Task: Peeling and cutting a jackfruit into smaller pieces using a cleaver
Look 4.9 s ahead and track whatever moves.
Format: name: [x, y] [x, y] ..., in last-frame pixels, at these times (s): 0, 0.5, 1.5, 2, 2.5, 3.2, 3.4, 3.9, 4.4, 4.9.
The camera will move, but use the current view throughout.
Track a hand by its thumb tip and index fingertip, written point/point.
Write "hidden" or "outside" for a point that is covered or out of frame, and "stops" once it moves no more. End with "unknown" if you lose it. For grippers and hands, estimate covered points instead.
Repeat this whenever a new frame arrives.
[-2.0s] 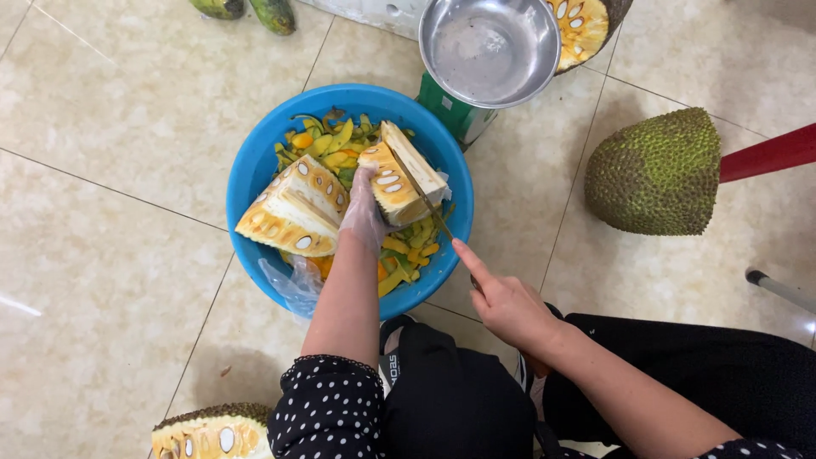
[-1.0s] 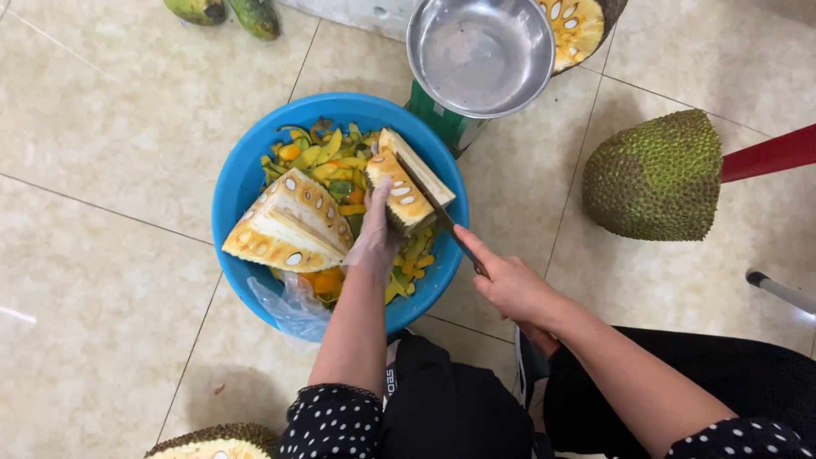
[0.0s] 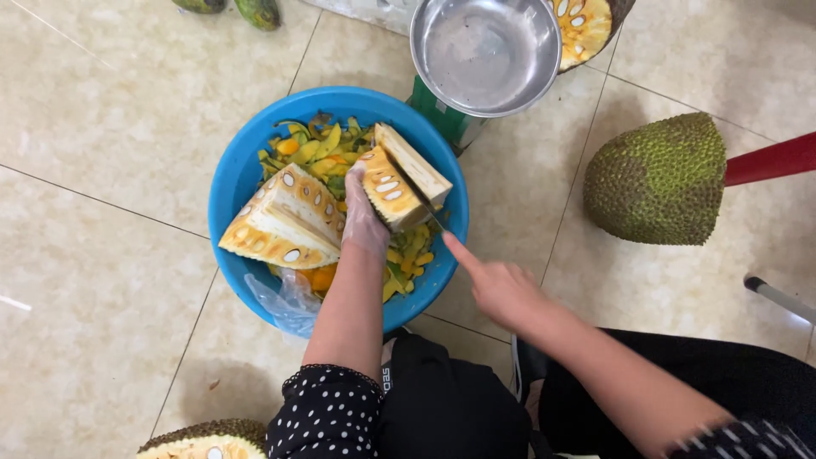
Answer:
cleaver with wooden handle: [425, 207] [460, 232] [436, 221] [422, 218] [413, 198] [428, 205] [436, 212] [452, 218] [439, 207] [432, 189]
left hand: [370, 160]/[384, 170] [361, 168]/[376, 177] [369, 163]/[384, 176] [375, 155]/[386, 172] [379, 157]/[387, 171] [370, 160]/[384, 173] [369, 158]/[385, 170] [373, 173]/[355, 178] [414, 185]/[358, 153] [411, 185]/[358, 156]
right hand: [485, 283]/[450, 236] [501, 301]/[474, 243] [484, 302]/[459, 247] [475, 297]/[443, 249] [458, 270]/[429, 223] [480, 279]/[446, 235] [489, 279]/[454, 235] [495, 290]/[473, 237] [493, 267]/[456, 232] [484, 259]/[451, 214]

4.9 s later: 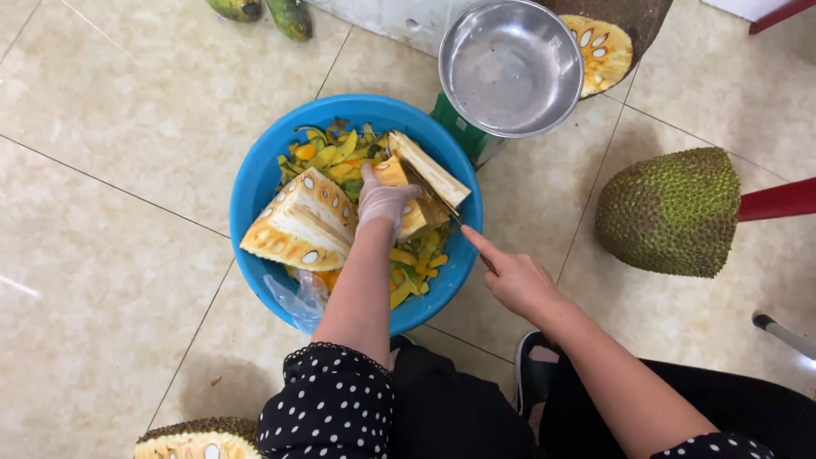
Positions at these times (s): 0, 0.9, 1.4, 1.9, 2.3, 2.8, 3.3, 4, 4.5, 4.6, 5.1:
cleaver with wooden handle: [442, 204] [430, 202] [454, 233] [544, 259] [491, 260] [467, 257] [449, 215] [442, 222] [423, 179] [431, 199] [429, 180]
jackfruit wedge: [412, 195] [399, 220] [391, 225] [414, 240] [428, 241] [421, 242] [428, 258] [416, 253] [416, 250] [409, 248] [417, 250]
left hand: [421, 198]/[371, 167] [399, 212]/[364, 183] [391, 209]/[366, 191] [406, 208]/[397, 183] [403, 251]/[393, 211] [403, 255]/[391, 219] [413, 260]/[399, 219] [404, 254]/[390, 213] [407, 257]/[387, 211] [399, 255]/[380, 212] [408, 253]/[384, 209]
right hand: [489, 276]/[459, 229] [475, 259]/[444, 213] [518, 296]/[481, 247] [607, 353]/[582, 272] [533, 352]/[525, 269] [507, 343]/[492, 264] [487, 303]/[472, 230] [481, 293]/[462, 223] [458, 248]/[442, 179] [468, 267]/[449, 193] [470, 246]/[441, 180]

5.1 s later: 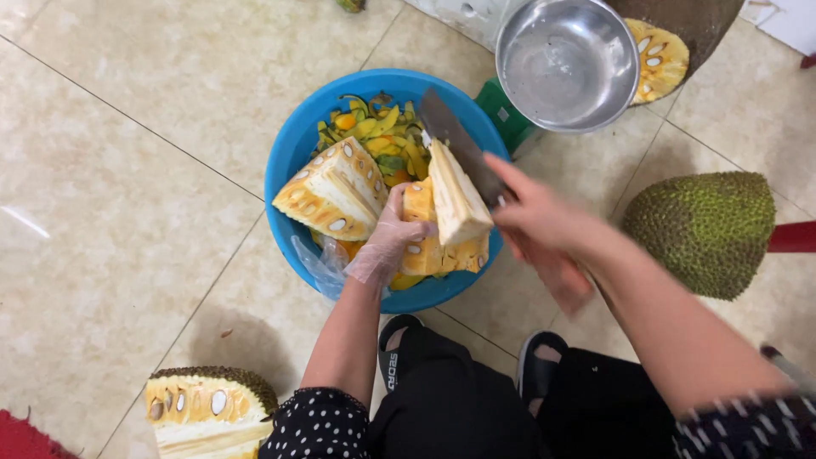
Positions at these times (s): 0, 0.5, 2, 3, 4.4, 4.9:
cleaver with wooden handle: [469, 159] [477, 202] [553, 211] [455, 259] [450, 178] [429, 251]
jackfruit wedge: [442, 229] [429, 223] [414, 211] [380, 197] [424, 185] [420, 223]
pale jackfruit core strip: hidden [431, 180] hidden hidden hidden [348, 203]
left hand: [434, 231]/[416, 185] [430, 219]/[412, 179] [379, 232]/[366, 191] [347, 210]/[370, 180] [358, 207]/[376, 152] [380, 185]/[396, 176]
right hand: [501, 229]/[481, 161] [505, 250]/[483, 179] [553, 297]/[565, 288] [503, 332]/[508, 335] [494, 267]/[485, 199] [479, 309]/[488, 231]

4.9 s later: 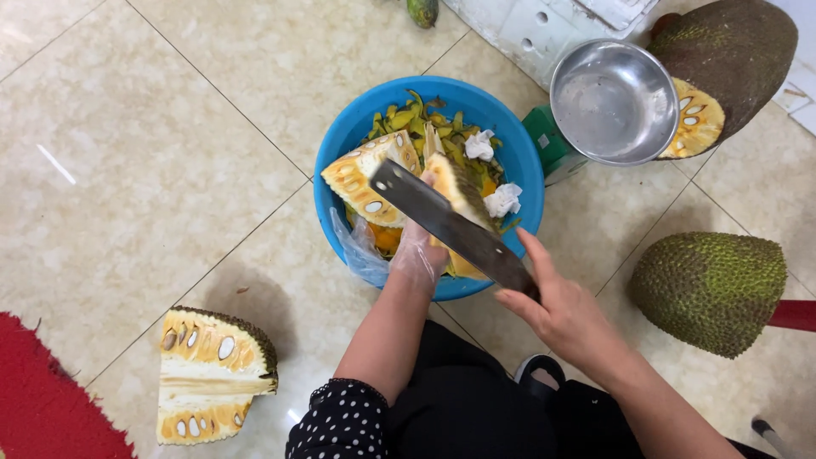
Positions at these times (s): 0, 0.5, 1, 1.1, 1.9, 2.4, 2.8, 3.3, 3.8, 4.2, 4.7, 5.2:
cleaver with wooden handle: [462, 235] [492, 247] [477, 238] [500, 259] [499, 261] [479, 202] [513, 260] [521, 268] [511, 252] [476, 176] [466, 178] [503, 211]
jackfruit wedge: [456, 210] [452, 208] [459, 209] [450, 207] [444, 210] [480, 223] [469, 223] [452, 221] [462, 233] [476, 226] [484, 230] [486, 227]
left hand: [431, 165]/[441, 165] [427, 169]/[434, 175] [437, 239]/[427, 165] [429, 251]/[425, 171] [418, 179]/[430, 179] [464, 170]/[474, 190] [449, 181]/[475, 186] [448, 162]/[446, 190] [461, 183]/[453, 202] [478, 192]/[471, 191] [488, 213]/[479, 172] [483, 209]/[475, 173]
right hand: [500, 294]/[519, 228] [530, 302]/[537, 247] [515, 296]/[529, 238] [537, 319]/[551, 257] [527, 313]/[549, 256] [507, 270]/[528, 215] [538, 308]/[554, 256] [551, 316]/[559, 263] [537, 292]/[540, 247] [525, 243]/[516, 207] [523, 246]/[521, 202] [534, 258]/[552, 198]

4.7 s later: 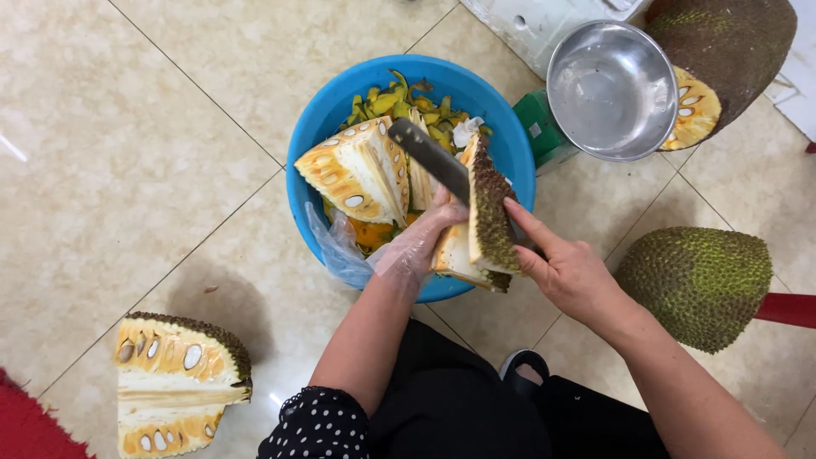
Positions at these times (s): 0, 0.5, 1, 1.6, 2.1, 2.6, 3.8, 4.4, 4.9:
cleaver with wooden handle: [454, 175] [493, 210] [456, 189] [488, 221] [451, 180] [448, 155] [529, 175] [496, 285] [489, 272]
jackfruit wedge: [472, 229] [474, 225] [487, 223] [461, 236] [465, 237] [466, 244] [432, 229] [423, 220] [433, 208]
slice of jackfruit rind: hidden hidden hidden hidden hidden [452, 181] [461, 132] stops
left hand: [477, 213]/[467, 165] [472, 208]/[463, 167] [463, 205]/[456, 171] [449, 213]/[448, 204] [438, 191]/[454, 185] [456, 213]/[456, 186] [386, 188]/[411, 172] [384, 175]/[405, 172] [393, 163]/[424, 164]
right hand: [514, 250]/[512, 201] [526, 263]/[544, 197] [514, 252]/[538, 180] [521, 261]/[541, 194] [502, 238]/[525, 172] [503, 216]/[520, 159] [522, 244]/[534, 212] [543, 339]/[569, 317] [534, 320]/[565, 302]

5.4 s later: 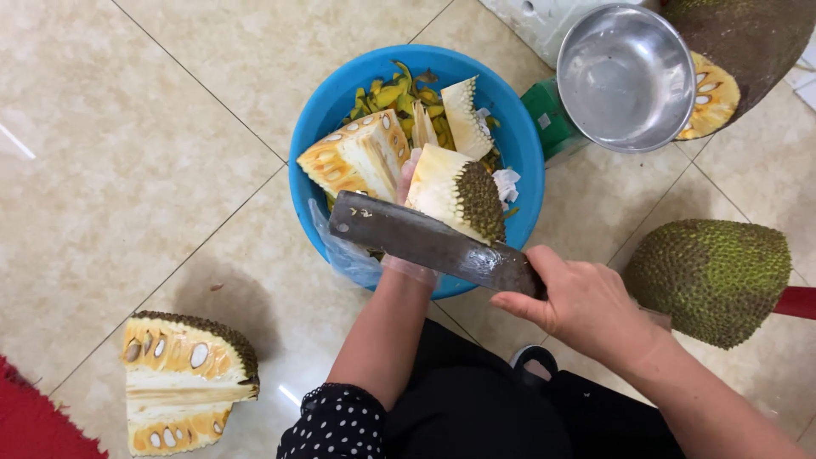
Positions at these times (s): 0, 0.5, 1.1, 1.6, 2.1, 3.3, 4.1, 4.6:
cleaver with wooden handle: [446, 250] [497, 282] [453, 237] [441, 230] [505, 287] [496, 273] [463, 170] [459, 191]
jackfruit wedge: [454, 198] [440, 209] [437, 212] [455, 228] [455, 238] [439, 230] [491, 194] [495, 191]
left hand: [401, 147]/[441, 149] [388, 164]/[434, 165] [390, 161]/[459, 165] [405, 170]/[454, 174] [416, 174]/[452, 172] [397, 169]/[432, 175] [457, 228]/[452, 158] [469, 230]/[458, 190]
right hand: [496, 297]/[533, 273] [539, 331]/[573, 308] [487, 291]/[525, 290] [478, 278]/[519, 293] [541, 339]/[569, 338] [513, 317]/[543, 333] [524, 254]/[572, 257] [533, 269]/[592, 253]

